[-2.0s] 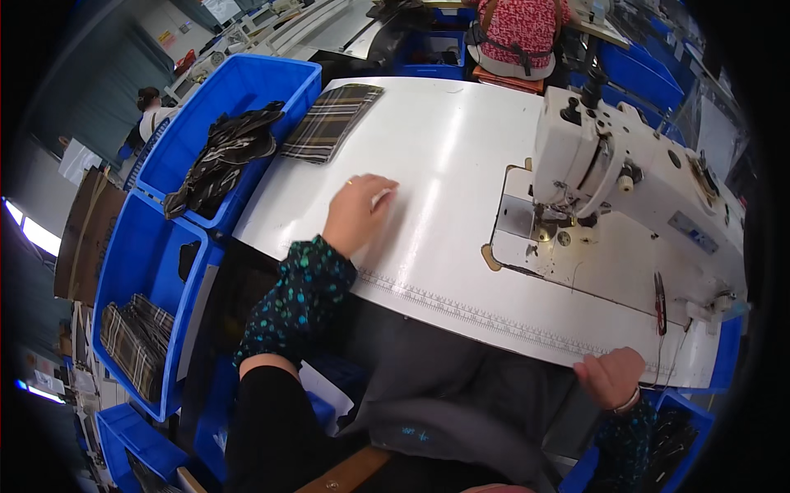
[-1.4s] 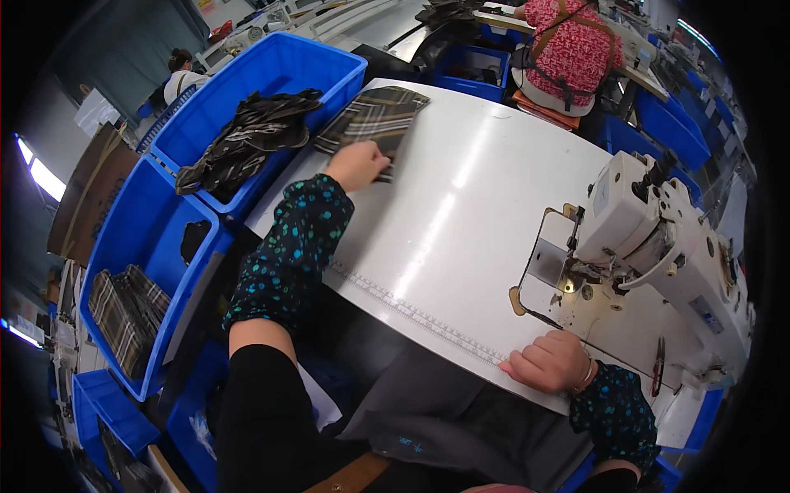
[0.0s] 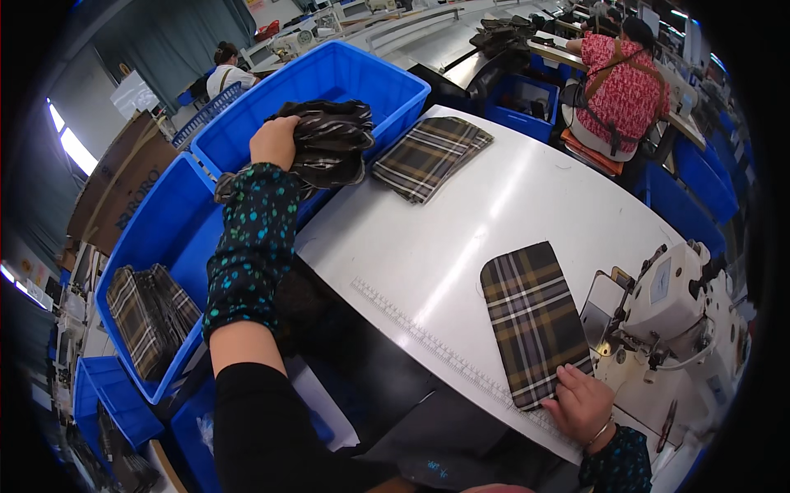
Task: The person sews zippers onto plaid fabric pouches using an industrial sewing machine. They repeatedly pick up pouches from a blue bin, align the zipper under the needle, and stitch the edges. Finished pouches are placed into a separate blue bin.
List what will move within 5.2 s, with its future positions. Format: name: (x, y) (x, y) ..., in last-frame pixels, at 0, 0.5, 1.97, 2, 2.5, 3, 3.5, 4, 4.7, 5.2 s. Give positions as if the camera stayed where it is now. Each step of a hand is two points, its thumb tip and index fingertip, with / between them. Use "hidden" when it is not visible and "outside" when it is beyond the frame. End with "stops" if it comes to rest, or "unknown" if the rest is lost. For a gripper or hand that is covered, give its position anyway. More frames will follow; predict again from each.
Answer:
plaid fabric panel: (535, 323) (537, 324) (525, 314) (525, 314) (525, 314) (525, 314) (573, 338) (559, 341) (525, 399) (525, 402)
dark zippered pouch piece: hidden hidden (447, 414) (453, 415) (489, 439) (493, 454) (538, 316) (524, 362) (531, 356) (527, 356)
stack of dark zippered pouch pieces: (318, 143) (294, 165) stops
left hand: (285, 129)/(296, 119) (277, 226)/(276, 204) (388, 324)/(378, 330) (404, 336)/(393, 343) (499, 420)/(482, 429) (444, 443)/(446, 433) (456, 294)/(488, 268) (558, 352)/(533, 330) (572, 338)/(572, 322) (573, 336)/(574, 323)
right hand: (543, 404)/(560, 391) (544, 400)/(560, 388) (535, 436)/(531, 384) (529, 450)/(518, 391) (515, 452)/(520, 441) (532, 477)/(532, 470) (552, 399)/(555, 388) (556, 413)/(556, 405) (557, 406)/(572, 391) (551, 379)/(559, 377)

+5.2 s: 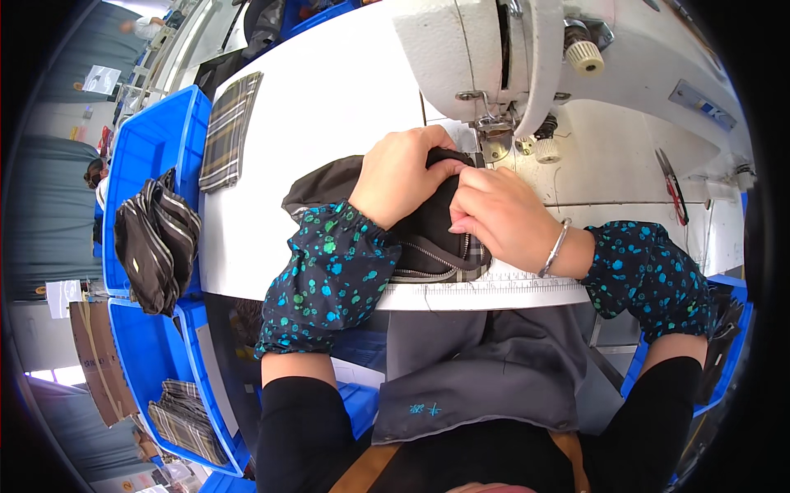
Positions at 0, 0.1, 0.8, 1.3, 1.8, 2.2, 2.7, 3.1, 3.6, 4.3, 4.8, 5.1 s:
plaid fabric panel: (472, 259) (471, 259) (470, 254) (458, 261) (457, 262) (455, 262) (456, 263) (455, 248) (459, 234) (324, 211) stops
dark zippered pouch piece: (407, 226) (407, 226) (410, 220) (420, 224) (423, 225) (422, 222) (423, 224) (423, 212) (417, 201) (383, 166) stops
left hand: (451, 166)/(442, 152) (452, 166)/(442, 152) (453, 171)/(446, 159) (457, 166)/(448, 151) (456, 167)/(444, 148) (459, 161)/(440, 145) (448, 162)/(436, 142) (456, 142)/(440, 130) (464, 132)/(443, 118) (457, 205)/(468, 177) (458, 210)/(459, 192) (461, 211)/(471, 182)
right hand: (454, 228)/(462, 220) (462, 248)/(472, 238) (505, 217)/(502, 206) (495, 234)/(490, 216) (490, 227)/(488, 206) (487, 227)/(487, 208) (490, 224)/(490, 207) (490, 210)/(497, 202) (493, 198)/(492, 188) (496, 206)/(501, 196) (490, 244)/(487, 224) (494, 248)/(490, 229)

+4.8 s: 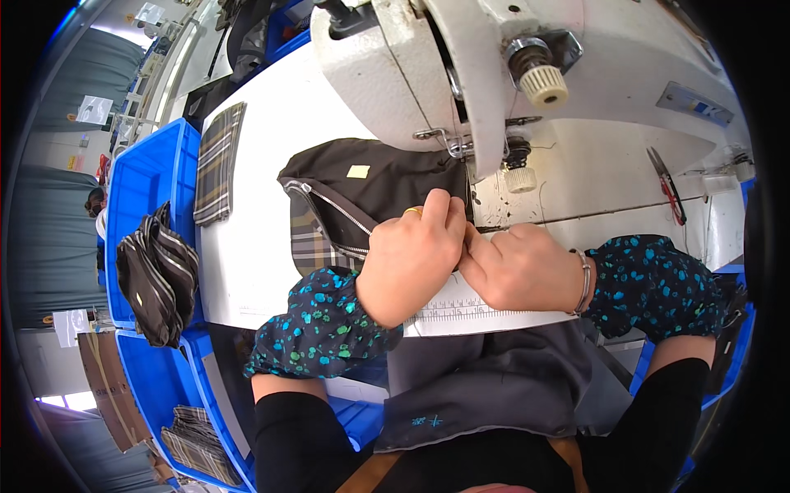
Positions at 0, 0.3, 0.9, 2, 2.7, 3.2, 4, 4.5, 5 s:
plaid fabric panel: (314, 244) (314, 247) (317, 232) (313, 217) (314, 225) (312, 226) (312, 250) hidden hidden
dark zippered pouch piece: (370, 195) (371, 196) (368, 177) (358, 168) (359, 173) (357, 176) (345, 189) (337, 192) (348, 190)
left hand: (445, 233)/(444, 215) (448, 234)/(456, 204) (449, 225)/(461, 195) (449, 197)/(459, 170) (434, 222)/(458, 198) (430, 228)/(459, 195) (446, 205)/(453, 175) (434, 200)/(447, 177) (449, 214)/(450, 191)
right hand: (480, 265)/(474, 246) (484, 269)/(479, 249) (483, 259)/(474, 231) (482, 240)/(475, 217) (479, 249)/(471, 228) (480, 248)/(475, 230) (479, 220)/(469, 201) (475, 224)/(469, 211) (485, 218)/(473, 207)

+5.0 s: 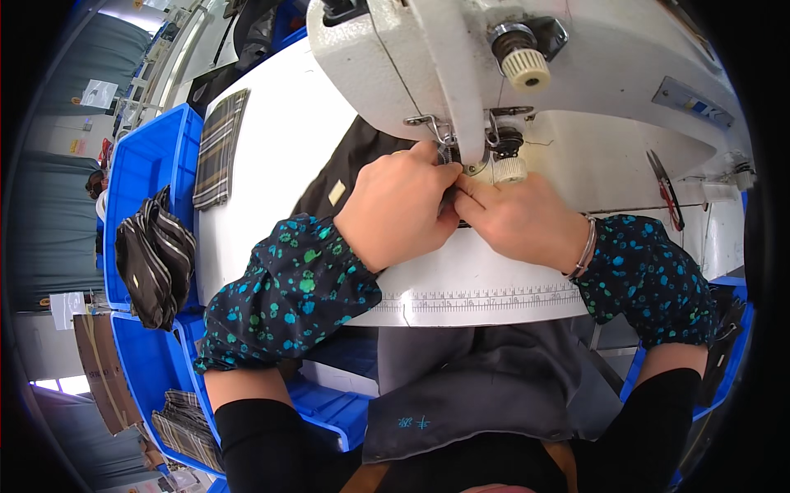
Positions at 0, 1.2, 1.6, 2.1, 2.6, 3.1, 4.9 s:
plaid fabric panel: hidden (441, 309) (435, 203) (444, 217) (404, 172) (389, 156) (409, 246)
dark zippered pouch piece: (346, 179) (395, 260) (390, 263) (392, 270) (400, 252) (408, 261) (375, 183)
left hand: (444, 206)/(447, 184) (417, 168)/(409, 202) (403, 193)/(404, 171) (412, 202)/(432, 179) (432, 232)/(457, 198) (436, 206)/(451, 188) (356, 133)/(339, 136)
right hand: (480, 212)/(469, 201) (472, 208)/(479, 201) (464, 266)/(462, 259) (470, 282)/(477, 274) (475, 275)/(474, 260) (477, 249)/(477, 230) (477, 239)/(482, 235)

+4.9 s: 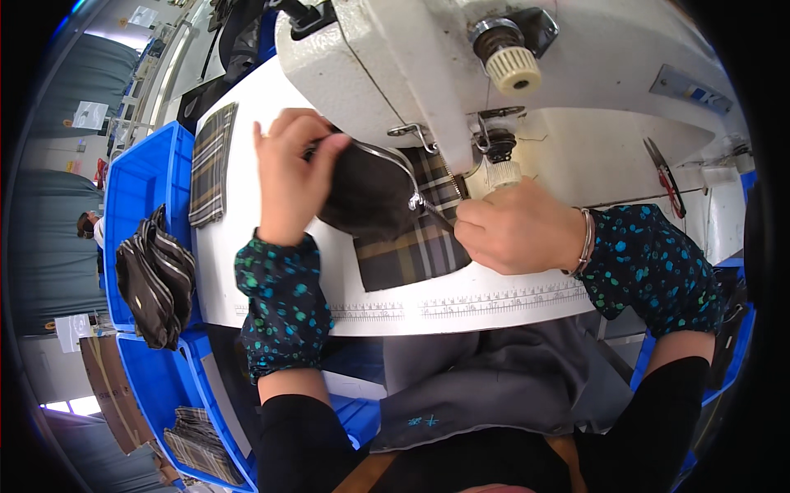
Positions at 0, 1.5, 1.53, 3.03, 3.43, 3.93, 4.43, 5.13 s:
plaid fabric panel: (407, 253) (439, 190) (438, 191) hidden hidden (305, 142) (314, 163) (312, 160)
dark zippered pouch piece: (368, 191) (376, 182) (375, 183) (352, 159) (336, 169) (333, 190) (339, 201) (336, 197)
left hand: (345, 141)/(328, 146) (439, 260)/(455, 241) (438, 260)/(456, 241) (415, 199)/(440, 182) (428, 193)/(440, 180) (419, 210)/(435, 174) (436, 206)/(441, 179) (443, 197)/(440, 187)
right hand: (476, 241)/(480, 236) (485, 292)/(477, 265) (484, 291)/(477, 265) (467, 237)/(454, 213) (466, 222)/(465, 208) (468, 230)/(454, 213) (461, 250)/(444, 226) (454, 250)/(450, 236)

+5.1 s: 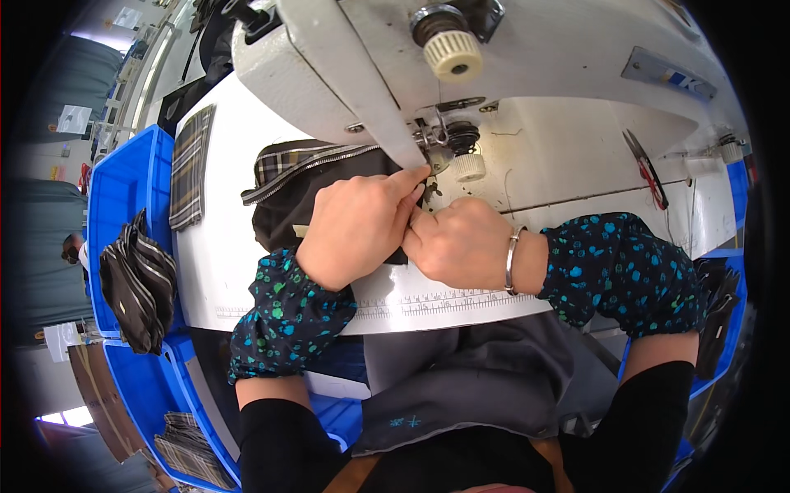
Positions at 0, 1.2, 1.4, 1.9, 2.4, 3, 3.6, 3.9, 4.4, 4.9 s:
plaid fabric panel: (284, 160) (276, 176) (272, 170) (268, 164) (267, 167) hidden hidden hidden hidden hidden
dark zippered pouch piece: (309, 197) (320, 202) (314, 198) (311, 194) (312, 195) (297, 186) (312, 198) (312, 196) (295, 180) (295, 167)
left hand: (415, 194)/(411, 185) (395, 229)/(427, 190) (398, 216)/(425, 183) (391, 210)/(418, 173) (402, 208)/(423, 176) (391, 203)/(402, 175) (403, 217)/(425, 193) (403, 211)/(426, 195) (391, 181)/(409, 165) (362, 182)/(387, 157)
right hand: (427, 247)/(423, 233) (443, 252)/(442, 234) (444, 242)/(441, 223) (443, 234)/(436, 210) (445, 240)/(438, 215) (446, 237)/(438, 211) (443, 254)/(435, 229) (444, 251)/(433, 227) (434, 222)/(424, 193) (434, 222)/(421, 192)

